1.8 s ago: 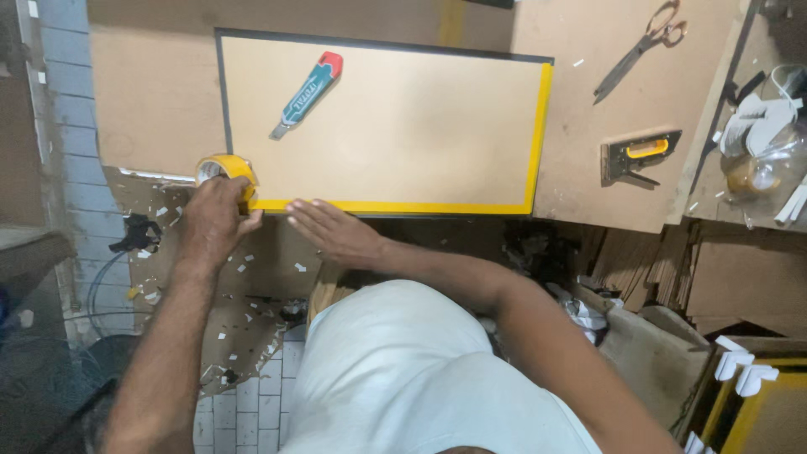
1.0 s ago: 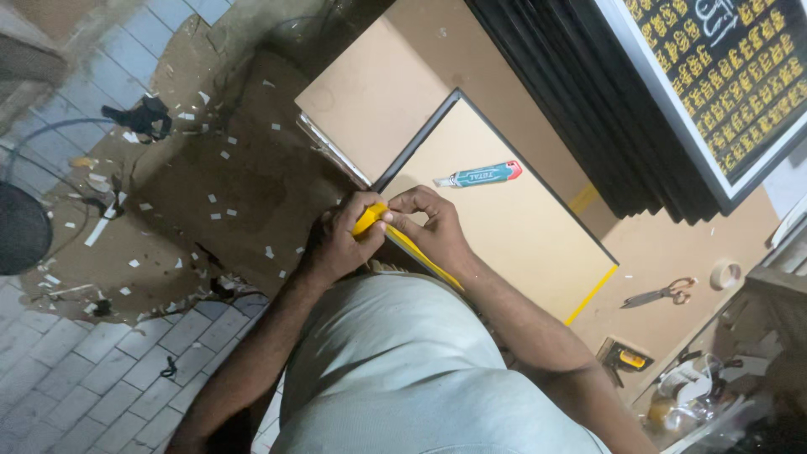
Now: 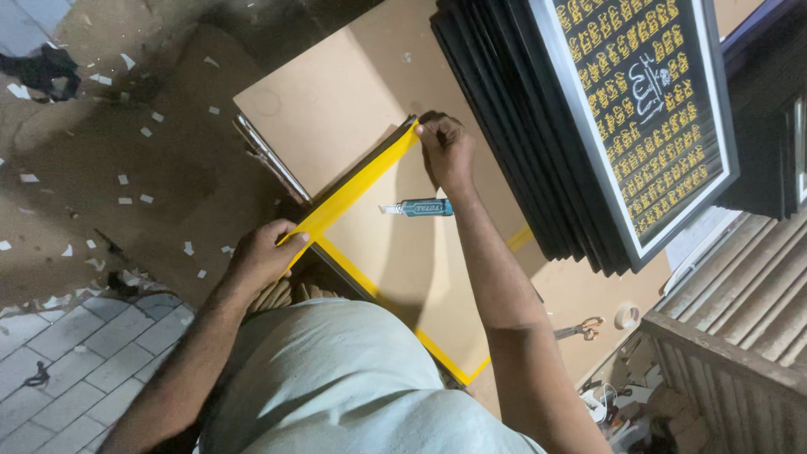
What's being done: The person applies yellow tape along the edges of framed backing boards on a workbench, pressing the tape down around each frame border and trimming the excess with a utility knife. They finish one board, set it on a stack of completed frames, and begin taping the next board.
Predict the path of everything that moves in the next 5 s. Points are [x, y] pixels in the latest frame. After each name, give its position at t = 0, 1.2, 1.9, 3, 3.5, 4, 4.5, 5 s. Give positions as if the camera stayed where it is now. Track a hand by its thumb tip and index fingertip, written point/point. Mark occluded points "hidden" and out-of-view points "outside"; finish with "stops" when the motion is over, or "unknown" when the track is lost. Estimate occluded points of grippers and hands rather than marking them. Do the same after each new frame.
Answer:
yellow tape roll: [285, 241] [277, 235] [270, 250] [245, 239] [265, 243] [262, 235] [264, 231] [284, 226]
teal and red utility knife: [422, 208] [422, 208] [390, 225] [396, 249] [427, 260] stops
left hand: [311, 231]/[304, 233] [310, 216]/[303, 225] [302, 229]/[293, 238] [270, 228]/[262, 222] [314, 237]/[285, 216] [309, 224]/[280, 208] [314, 214]/[281, 187] [324, 226]/[294, 204]
right hand: [406, 105]/[412, 117] [319, 170]/[389, 121] [379, 246]/[387, 229] [388, 265]/[398, 265] [305, 243]/[287, 225] [335, 181]/[314, 173] [318, 201]/[317, 167] [394, 122]/[418, 108]

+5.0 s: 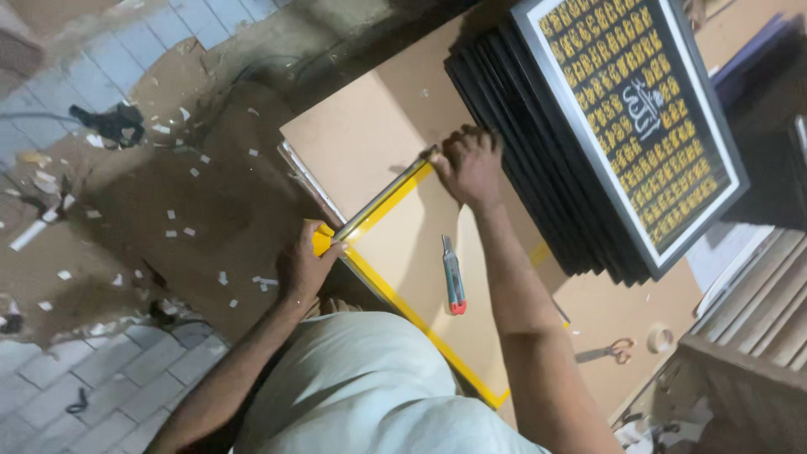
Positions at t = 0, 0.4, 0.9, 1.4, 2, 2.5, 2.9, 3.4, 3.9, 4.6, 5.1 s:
yellow tape roll: [318, 238] [340, 241] [482, 296] [483, 244] [463, 207] [456, 209] [459, 208] [462, 214] [440, 131] [415, 155] [421, 155]
teal and red utility knife: [453, 277] [446, 272] [472, 320] [457, 304] stops
left hand: [352, 238]/[327, 219] [357, 243]/[350, 234] [491, 311]/[492, 296] [492, 268]/[483, 246] [468, 216]/[462, 201] [458, 215]/[457, 200] [460, 217]/[457, 203] [464, 216]/[461, 206] [448, 158]/[436, 150] [416, 165]/[416, 159] [419, 165]/[419, 159]
right hand: [414, 142]/[435, 131] [447, 280]/[467, 262] [495, 309]/[500, 306] [566, 355]/[565, 359] [572, 331]/[571, 336] [566, 331]/[565, 336] [527, 297]/[567, 296] [529, 312]/[572, 325] [524, 306]/[568, 317] [528, 303]/[572, 315] [528, 291]/[569, 311]

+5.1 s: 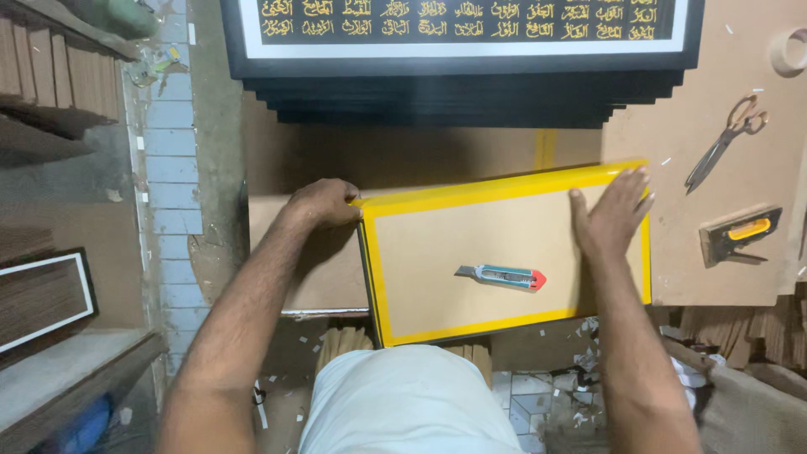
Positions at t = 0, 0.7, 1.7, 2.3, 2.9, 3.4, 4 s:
yellow tape roll: [352, 204] [357, 197] [354, 201] [353, 201] [288, 191] [292, 172] [290, 181]
teal and red utility knife: [502, 276] [502, 276] [387, 231] [369, 238] [414, 253] [554, 195] [776, 103]
left hand: [358, 216]/[356, 204] [360, 211]/[356, 200] [358, 214]/[353, 201] [357, 211]/[354, 198] [332, 191]/[332, 188] [325, 182]/[335, 165] [389, 217]/[381, 203]
right hand: [564, 192]/[627, 164] [411, 257]/[438, 207] [386, 241]/[392, 250] [365, 256]/[378, 228] [410, 273]/[423, 261] [422, 220]/[410, 192] [519, 204]/[515, 197]

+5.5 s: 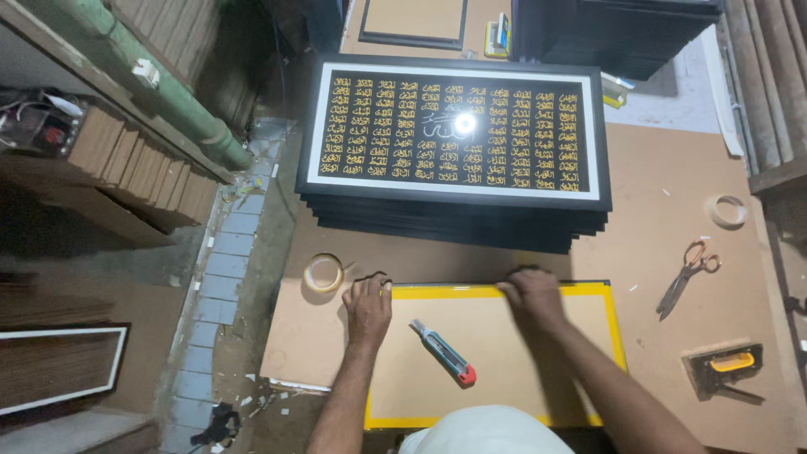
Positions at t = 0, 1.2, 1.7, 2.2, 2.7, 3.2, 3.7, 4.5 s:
black picture frame with tan backing board: [494, 356] [508, 344] [540, 363] [613, 345] [636, 329] [638, 327] [602, 326] [540, 386]
white cardboard corner protector: hidden hidden outside outside [698, 301] [684, 302] [706, 304] [681, 389]
left hand: [389, 285]/[384, 275] [553, 430]/[549, 379] [518, 414]/[533, 376] [646, 342]/[654, 321] [703, 322]/[696, 292] [679, 309]/[704, 296] [694, 321]/[706, 298] [520, 422]/[523, 379]
right hand: [500, 285]/[509, 286] outside outside outside [685, 313]/[696, 304] [658, 308]/[669, 303] [691, 311]/[709, 304] [689, 394]/[704, 382]

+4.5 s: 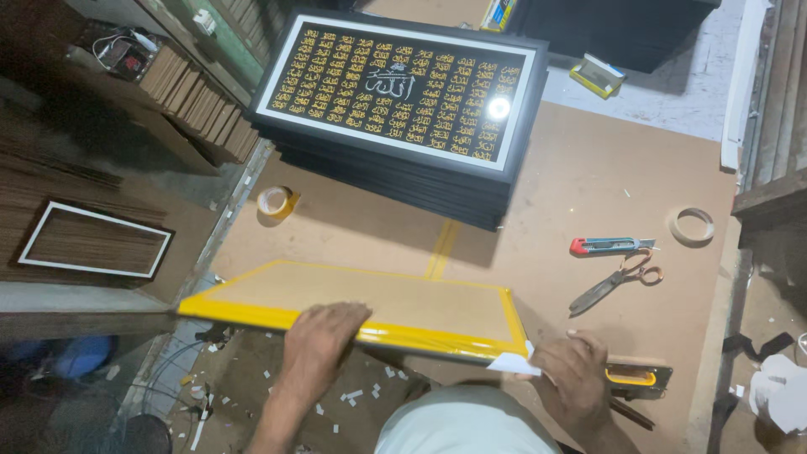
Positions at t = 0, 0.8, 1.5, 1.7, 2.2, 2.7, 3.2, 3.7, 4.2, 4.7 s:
black picture frame with tan backing board: [366, 313] [369, 329] [369, 328] [370, 322] [367, 322] [361, 324] [359, 330] [363, 337] [393, 409] hidden
metal staple gun with yellow grip: [634, 383] [634, 383] [622, 397] [598, 411] [536, 370] [530, 363] [538, 362] [603, 369] stops
white cardboard corner protector: [514, 362] [511, 335] [514, 337] [517, 339] [515, 341] [513, 340] [512, 345] [517, 332] hidden hidden
left hand: [356, 346]/[365, 309] [509, 357]/[514, 333] [512, 352]/[512, 335] [514, 356]/[513, 340] [512, 357]/[513, 341] [513, 357]/[513, 339] [502, 356]/[504, 322] [248, 377]/[227, 373] [285, 346]/[252, 317] unknown
right hand: [526, 371]/[537, 360] [523, 356]/[515, 340] [604, 419]/[629, 394] [592, 422]/[607, 416] [521, 375]/[547, 384] [509, 360]/[535, 371] [514, 360]/[543, 369] [495, 375]/[489, 352] [525, 350]/[522, 325] [778, 425]/[791, 412]

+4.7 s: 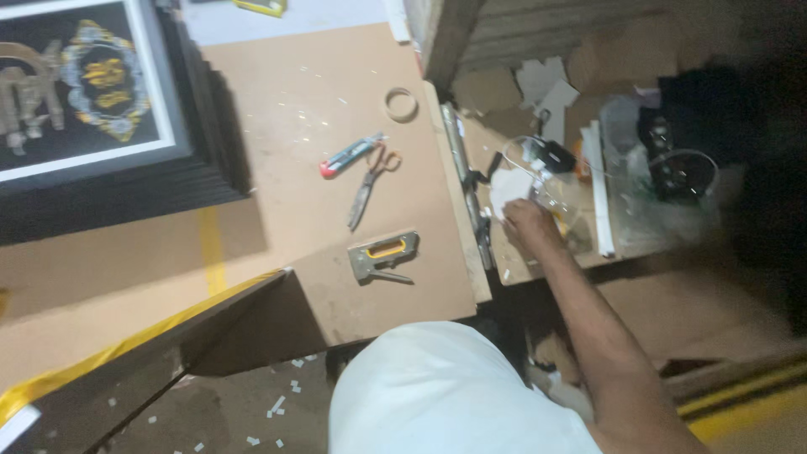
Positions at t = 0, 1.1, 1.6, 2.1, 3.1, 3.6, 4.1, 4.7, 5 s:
black picture frame with tan backing board: hidden outside outside outside [180, 366] [193, 365] [205, 368] stops
metal staple gun with yellow grip: [385, 256] [385, 256] [385, 256] [385, 256] [385, 256] [355, 271] [371, 293] [358, 302] [363, 300]
white cardboard corner protector: [511, 192] [3, 356] outside outside [323, 321] [333, 307] [334, 305] [331, 306] [331, 311]
right hand: [498, 220]/[499, 207] [157, 296]/[160, 266] [129, 322]/[131, 282] outside [331, 318]/[324, 318] [359, 297]/[340, 276] [369, 308]/[381, 293] [346, 319]/[366, 302] [351, 316]/[370, 296]

